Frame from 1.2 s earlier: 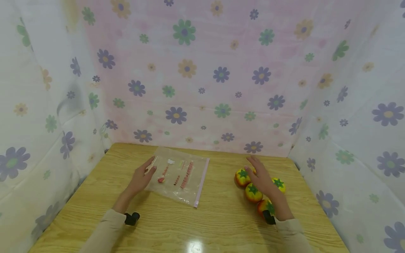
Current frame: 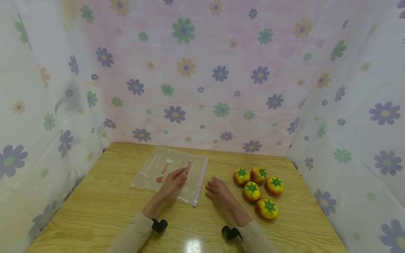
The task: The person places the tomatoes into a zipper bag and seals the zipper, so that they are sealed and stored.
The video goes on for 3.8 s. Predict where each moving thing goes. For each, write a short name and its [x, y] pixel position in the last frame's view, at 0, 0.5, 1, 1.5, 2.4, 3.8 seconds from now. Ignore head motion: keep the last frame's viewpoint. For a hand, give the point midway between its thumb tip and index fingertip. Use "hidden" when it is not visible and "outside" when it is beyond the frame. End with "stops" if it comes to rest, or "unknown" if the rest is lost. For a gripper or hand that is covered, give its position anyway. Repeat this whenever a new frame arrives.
left hand: [189, 171] [193, 172] [196, 175] [197, 177] [201, 175] [202, 176]
right hand: [216, 179] [215, 173] [211, 173] [208, 174] [201, 175] [202, 176]

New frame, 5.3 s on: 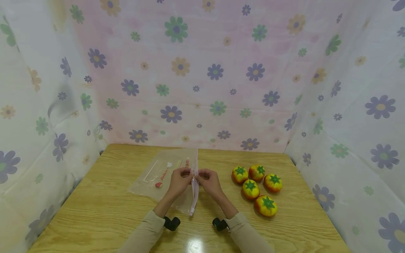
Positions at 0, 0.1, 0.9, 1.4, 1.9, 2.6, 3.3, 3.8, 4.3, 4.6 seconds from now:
clear zipper bag with pink seal: [168, 176] [168, 176] [167, 177] [167, 177] [166, 177] [168, 176] [170, 174] [172, 172] stops
left hand: [196, 174] [196, 174] [195, 172] [193, 171] [191, 171] [187, 168] [182, 166] [179, 163] stops
right hand: [199, 176] [198, 176] [199, 177] [200, 178] [200, 179] [203, 179] [205, 179] [207, 179] stops

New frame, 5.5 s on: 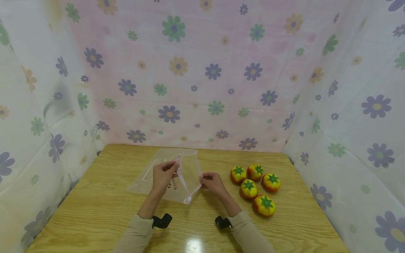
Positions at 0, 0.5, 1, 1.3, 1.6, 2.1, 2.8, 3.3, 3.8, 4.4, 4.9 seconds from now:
right hand: [203, 180] [202, 178] [200, 178] [201, 177] [204, 178] [214, 183] [233, 189] [245, 191] [258, 196] [266, 205] [266, 205]

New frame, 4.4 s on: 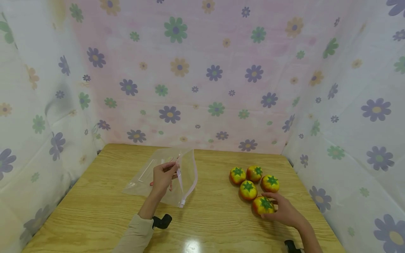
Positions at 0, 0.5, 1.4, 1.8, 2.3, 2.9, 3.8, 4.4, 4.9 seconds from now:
yellow-red tomato with green top: [263, 207] [262, 206] [259, 200] [253, 199] [246, 197] [230, 205] [211, 214] [204, 209] [201, 206]
right hand: [266, 206] [266, 206] [261, 199] [257, 196] [250, 195] [234, 203] [215, 212] [209, 207] [205, 205]

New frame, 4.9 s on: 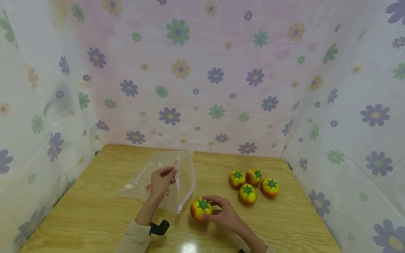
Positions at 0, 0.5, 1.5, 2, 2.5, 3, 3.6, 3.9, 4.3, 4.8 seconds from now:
yellow-red tomato with green top: [201, 209] [200, 203] [191, 189] [190, 184] [190, 181] [188, 180] stops
right hand: [205, 208] [204, 202] [196, 188] [195, 182] [194, 180] stops

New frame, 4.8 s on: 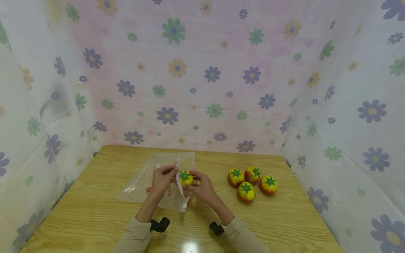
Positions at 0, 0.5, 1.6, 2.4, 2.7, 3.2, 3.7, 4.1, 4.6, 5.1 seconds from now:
yellow-red tomato with green top: [184, 180] [185, 181] [179, 181] [171, 187] stops
right hand: [190, 179] [190, 180] [187, 180] [192, 174] [196, 171] [204, 175] [214, 172] [224, 169] [233, 168] [240, 173]

